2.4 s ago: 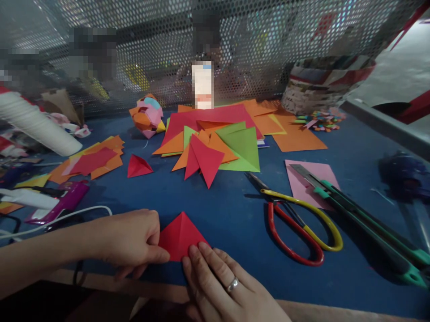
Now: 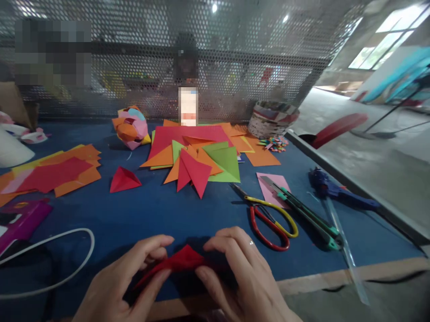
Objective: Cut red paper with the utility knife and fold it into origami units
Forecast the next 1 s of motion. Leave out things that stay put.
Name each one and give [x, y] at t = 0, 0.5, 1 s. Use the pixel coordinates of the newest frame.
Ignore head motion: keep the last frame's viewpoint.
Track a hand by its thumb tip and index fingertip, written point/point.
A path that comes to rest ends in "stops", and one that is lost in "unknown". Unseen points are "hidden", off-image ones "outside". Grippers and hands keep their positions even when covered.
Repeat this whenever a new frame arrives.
red folded paper triangle: [181, 261] [177, 265] [172, 277]
right hand: [205, 265]/[205, 250] [187, 269]/[193, 259] [189, 281]/[187, 292]

